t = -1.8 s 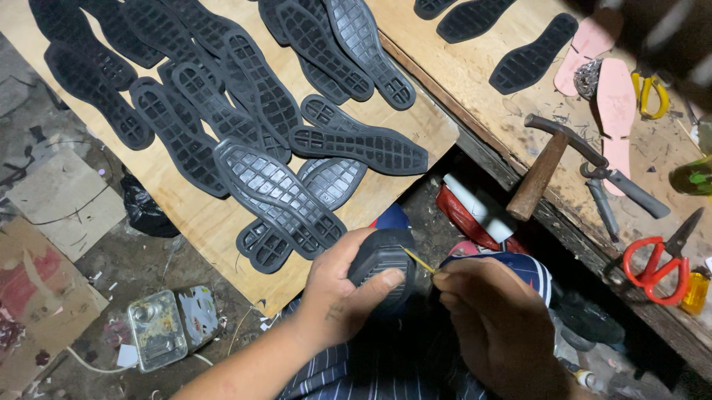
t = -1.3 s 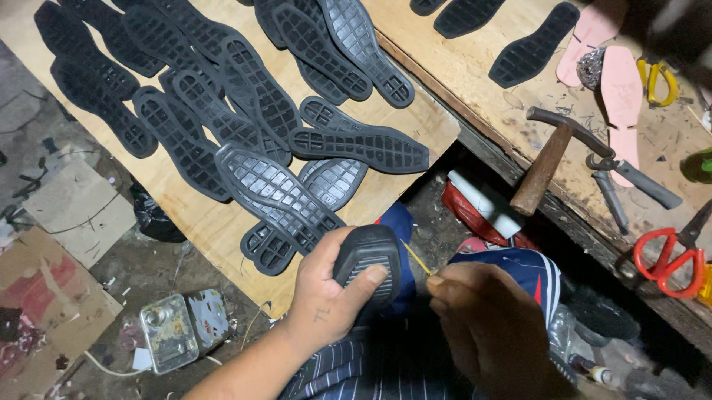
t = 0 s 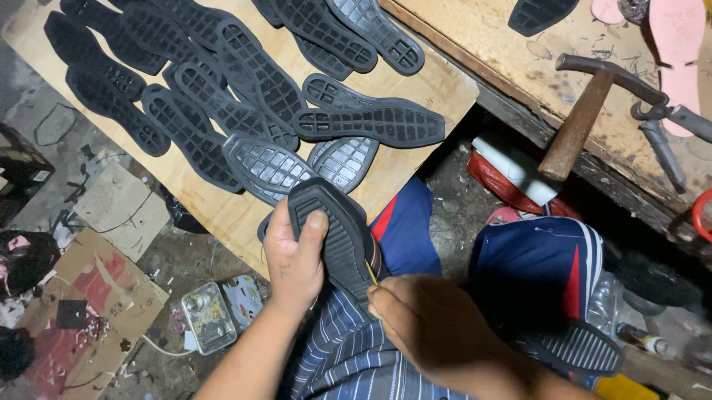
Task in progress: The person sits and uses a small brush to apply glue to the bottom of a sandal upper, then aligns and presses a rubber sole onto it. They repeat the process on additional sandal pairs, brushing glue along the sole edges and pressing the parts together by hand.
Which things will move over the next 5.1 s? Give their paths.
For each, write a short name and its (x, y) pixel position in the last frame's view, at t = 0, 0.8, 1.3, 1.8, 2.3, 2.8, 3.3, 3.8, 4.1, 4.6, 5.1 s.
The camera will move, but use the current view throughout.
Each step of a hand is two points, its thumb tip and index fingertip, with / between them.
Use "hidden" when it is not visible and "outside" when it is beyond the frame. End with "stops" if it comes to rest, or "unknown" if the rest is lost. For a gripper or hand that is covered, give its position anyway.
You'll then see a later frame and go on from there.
black sandal with ribbed sole and pink insole: (339, 244) (332, 237) (337, 240) (407, 227) (444, 218) (442, 223) (442, 223) (455, 250) (464, 251) (473, 231) (470, 231)
thin yellow glue brush stick: (372, 274) (363, 259) (380, 265) (434, 244) (433, 239) (448, 212) (462, 205) (526, 211) hidden hidden hidden
left hand: (321, 214)/(321, 199) (310, 204)/(313, 192) (304, 193)/(312, 185) (424, 211)/(407, 185) (455, 215)/(436, 187) (453, 220)/(437, 186) (458, 220)/(439, 189) (486, 258)/(456, 195) (420, 297)/(409, 228) (425, 245)/(444, 202) (423, 245)/(439, 214)
right hand: (380, 318)/(375, 297) (371, 305)/(366, 280) (393, 292)/(391, 278) (469, 265)/(465, 253) (453, 251)/(453, 239) (470, 229)/(471, 220) (489, 217)/(488, 210) (498, 216)/(494, 205) (533, 227)/(526, 237) (546, 240)/(539, 247) (547, 240)/(538, 245)

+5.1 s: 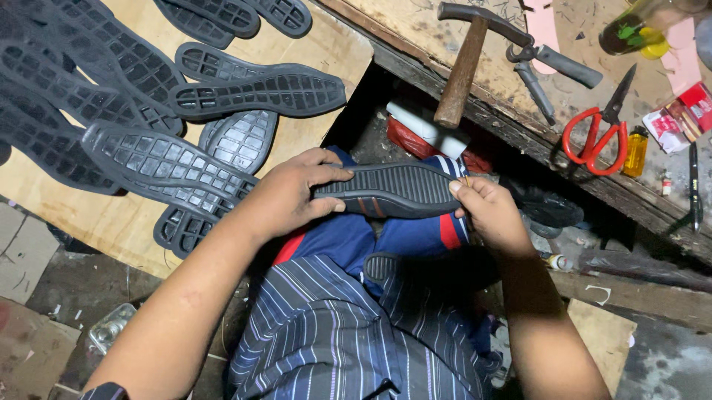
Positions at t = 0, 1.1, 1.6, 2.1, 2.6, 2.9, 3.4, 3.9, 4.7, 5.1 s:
black sandal with ribbed sole and pink insole: (384, 190) (385, 213) (383, 215) (379, 213) (376, 212) (377, 211) (381, 213) (388, 218) stops
thin yellow glue brush stick: hidden (473, 215) (433, 219) (379, 224) (384, 221) (385, 221) (434, 221) (463, 221) (454, 238) (464, 237)
left hand: (337, 211)/(348, 177) (358, 232)/(352, 188) (392, 229)/(350, 182) (382, 229)/(350, 180) (382, 232)/(352, 184) (385, 231)/(352, 184) (395, 229)/(361, 186) (398, 228)/(387, 189) (421, 228)/(394, 185) (421, 232)/(393, 192)
right hand: (455, 187)/(448, 193) (448, 221)/(448, 203) (465, 219)/(465, 203) (398, 241)/(390, 229) (398, 239)/(392, 229) (398, 237)/(393, 227) (452, 236)/(450, 230) (437, 226)/(451, 198) (436, 243)/(451, 198) (447, 244)/(456, 208)

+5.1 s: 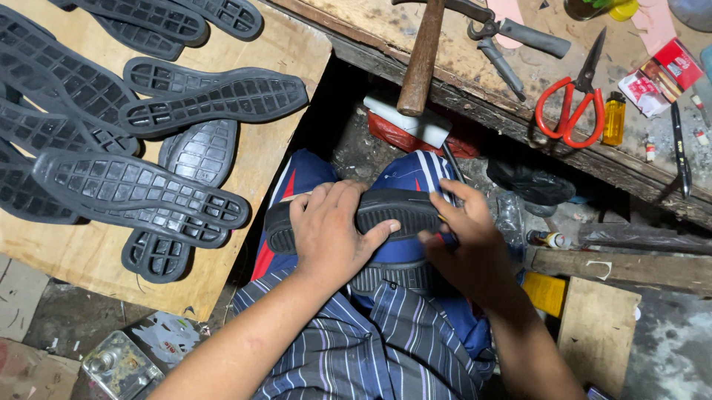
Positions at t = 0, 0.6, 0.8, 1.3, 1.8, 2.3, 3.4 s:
black sandal with ribbed sole and pink insole: (362, 216) (356, 216) (356, 216) (357, 217) (358, 216) (357, 219) (311, 125)
thin yellow glue brush stick: (443, 228) (380, 219) (375, 221) (393, 215) (435, 217) (442, 236) hidden
left hand: (397, 227)/(364, 188) (387, 231)/(350, 180) (381, 230)/(350, 181) (394, 231)/(350, 181) (395, 230)/(350, 181) (396, 239)/(350, 180) (318, 117)/(328, 102)
right hand: (427, 237)/(432, 198) (404, 235)/(397, 223) (390, 234)/(384, 221) (413, 232)/(408, 223) (452, 231)/(450, 226) (429, 234)/(438, 215) (482, 241)/(479, 218)

